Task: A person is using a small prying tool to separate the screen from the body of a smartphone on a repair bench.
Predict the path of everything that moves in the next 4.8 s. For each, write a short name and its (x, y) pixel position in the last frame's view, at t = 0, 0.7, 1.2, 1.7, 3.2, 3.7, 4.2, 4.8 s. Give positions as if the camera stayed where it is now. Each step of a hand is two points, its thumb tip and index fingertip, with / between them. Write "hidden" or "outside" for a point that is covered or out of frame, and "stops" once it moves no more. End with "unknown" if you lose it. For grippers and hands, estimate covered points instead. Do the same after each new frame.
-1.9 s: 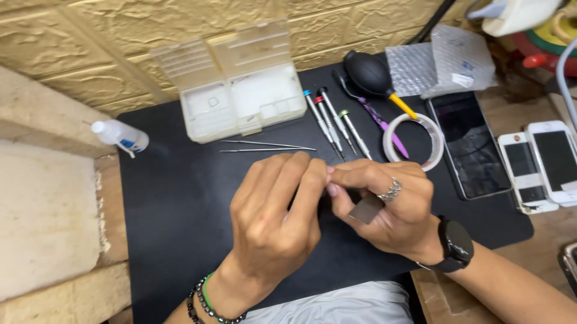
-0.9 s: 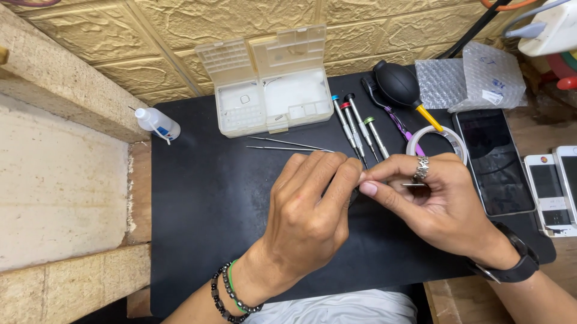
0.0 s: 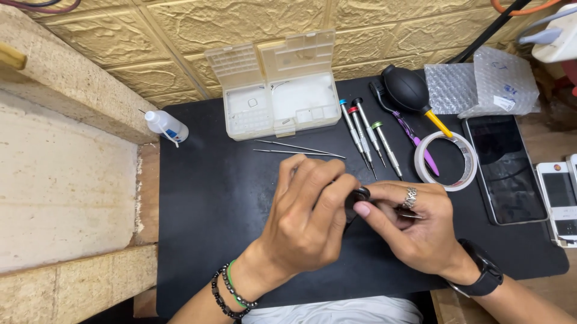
black smartphone with home button: (354, 200) (348, 207) (335, 201) (336, 203) (335, 201) (336, 207) (326, 195) (328, 197)
flat metal prying tool: (406, 213) (401, 212) (405, 184) (398, 197) (395, 189) (398, 188) (385, 182) (385, 184)
left hand: (337, 194)/(350, 183) (340, 185)/(347, 176) (334, 184)/(347, 178) (345, 188)/(348, 179) (334, 182)/(351, 177) (364, 206)/(334, 182) (357, 193)/(309, 171) (356, 194)/(309, 176)
right hand: (359, 205)/(357, 197) (357, 197)/(355, 185) (401, 185)/(397, 176) (380, 192)/(375, 181) (374, 191)/(372, 187) (365, 183)/(367, 181) (356, 183)/(353, 171) (344, 183)/(333, 171)

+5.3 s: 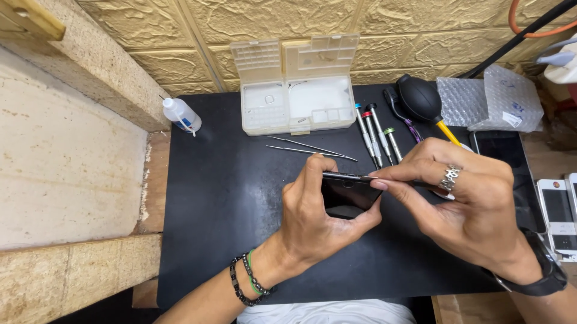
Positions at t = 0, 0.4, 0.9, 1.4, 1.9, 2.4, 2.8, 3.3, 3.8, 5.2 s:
black smartphone with home button: (349, 195) (346, 196) (357, 195) (355, 191) (356, 192) (353, 191) (348, 190) (351, 192) (350, 189) (356, 184)
flat metal prying tool: (417, 184) (411, 190) (425, 181) (428, 182) (435, 187) (430, 186) (424, 179) (419, 179) (407, 177) (401, 197)
left hand: (376, 194)/(335, 172) (372, 193)/(331, 179) (381, 197)/(344, 177) (379, 192)/(341, 170) (388, 194)/(341, 171) (378, 193)/(339, 172) (378, 195)/(335, 169) (381, 192)/(350, 160) (378, 185)/(379, 172) (364, 176)/(380, 168)
right hand: (377, 183)/(378, 176) (366, 181)/(368, 171) (381, 182)/(373, 171) (379, 179)/(377, 167) (387, 176)/(386, 167) (390, 178)/(380, 165) (390, 177)/(377, 164) (389, 176)/(385, 165) (401, 166)/(398, 160) (373, 206)/(370, 201)

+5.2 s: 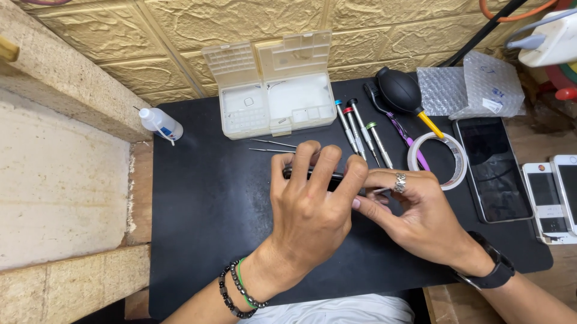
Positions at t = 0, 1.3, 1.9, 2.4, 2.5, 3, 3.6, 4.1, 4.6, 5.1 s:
black smartphone with home button: (332, 182) (328, 190) (321, 170) (318, 172) (318, 172) (319, 177) (310, 185) (307, 186) (319, 178) (318, 181)
flat metal prying tool: (379, 192) (386, 179) (386, 160) (385, 158) (387, 158) (390, 161) (381, 164) (382, 165) stops
left hand: (337, 174)/(352, 165) (352, 212)/(319, 144) (330, 199)/(312, 114) (334, 195)/(310, 118) (334, 197)/(309, 117) (330, 198)/(319, 135) (286, 142)/(289, 145) (243, 139)/(251, 153) (335, 223)/(312, 138) (320, 207)/(314, 147)
right hand: (352, 202)/(349, 197) (354, 190)/(356, 180) (355, 165)/(348, 140) (353, 168)/(348, 145) (354, 169)/(349, 147) (355, 171)/(350, 150) (354, 174)/(345, 151) (354, 175)/(348, 158) stops

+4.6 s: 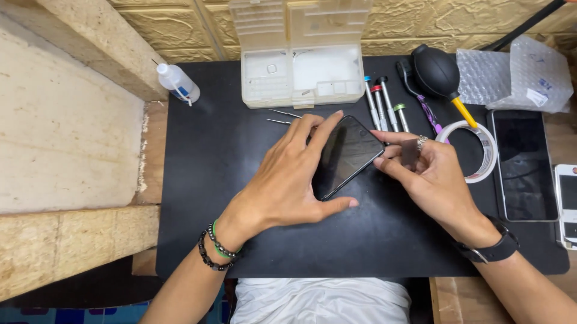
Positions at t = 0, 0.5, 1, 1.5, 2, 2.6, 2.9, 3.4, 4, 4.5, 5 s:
black smartphone with home button: (341, 157) (340, 161) (345, 166) (345, 175) (345, 175) (330, 178) stops
flat metal prying tool: (409, 152) (412, 154) (416, 158) (415, 170) stops
left hand: (355, 206)/(341, 113) (341, 187)/(341, 124) (333, 197)/(350, 142) (331, 200)/(358, 155) (331, 200)/(346, 169) (301, 150)/(314, 138) (299, 153)/(312, 139) (303, 176)/(312, 152) (303, 172)/(302, 160) (293, 194)/(304, 166) (295, 175)/(305, 167)
right hand: (376, 160)/(372, 136) (381, 160)/(373, 140) (383, 166)/(375, 145) (382, 178)/(378, 159) stops

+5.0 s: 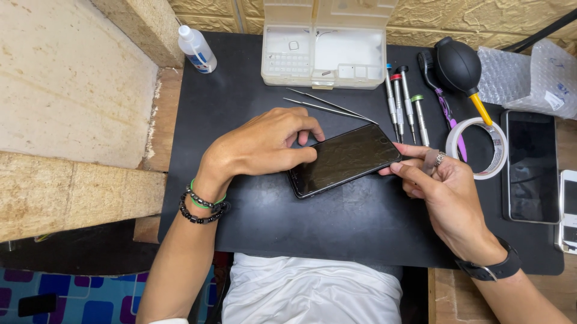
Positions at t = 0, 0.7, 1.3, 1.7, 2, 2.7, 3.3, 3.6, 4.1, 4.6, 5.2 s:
black smartphone with home button: (343, 160) (344, 160) (350, 157) (353, 157) (356, 158) (368, 154) (358, 156) (350, 158) (356, 155) (372, 161) (372, 162)
flat metal prying tool: (430, 161) (431, 161) (430, 161) (430, 162) (427, 164) (426, 166) (425, 164) (425, 164) (424, 165) (415, 174) (410, 181)
left hand: (310, 153)/(319, 148) (308, 148)/(319, 150) (340, 187)/(333, 155) (337, 188)/(346, 139) (337, 188)/(340, 146) (356, 180)/(347, 147) (327, 188)/(346, 134) (310, 196)/(345, 136) (333, 188)/(352, 124) (372, 180)/(383, 111) (387, 173)/(382, 126)
right hand: (396, 164)/(393, 146) (395, 163)/(394, 146) (396, 164)/(394, 146) (396, 163)/(393, 144) (391, 165)/(392, 142) (391, 167)/(390, 145) (391, 164)/(392, 142) (391, 164)/(391, 142) (390, 164)/(391, 141) (386, 174)/(387, 147) (387, 176)/(383, 146)

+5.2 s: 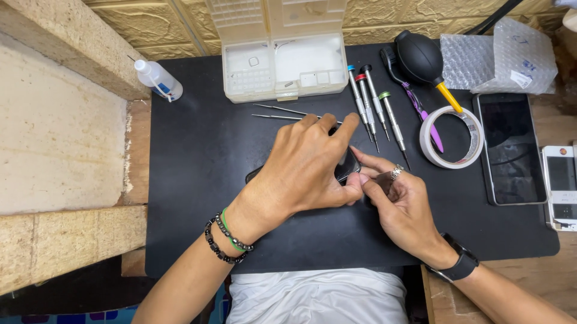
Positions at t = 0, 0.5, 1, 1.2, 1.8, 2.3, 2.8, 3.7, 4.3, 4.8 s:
black smartphone with home button: (343, 167) (345, 168) (344, 165) (343, 165) (328, 159) stops
flat metal prying tool: (384, 182) (385, 185) (389, 176) (390, 173) (373, 164) (374, 195) (375, 196) (379, 194) (380, 194) (383, 198)
left hand: (357, 178)/(345, 132) (361, 177)/(352, 125) (359, 174)/(348, 126) (366, 177)/(352, 126) (337, 179)/(343, 126) (341, 178)/(343, 129) (343, 176)/(343, 128) (345, 176)/(345, 133) (344, 177)/(343, 133) (348, 174)/(341, 132)
right hand: (361, 180)/(354, 149) (362, 183)/(356, 152) (365, 178)/(353, 150) (368, 179)/(354, 151) (372, 170)/(365, 163) (362, 180)/(364, 174) (363, 178)/(364, 175) (364, 173)/(365, 176) (364, 169)/(365, 176) (366, 174)/(367, 182)

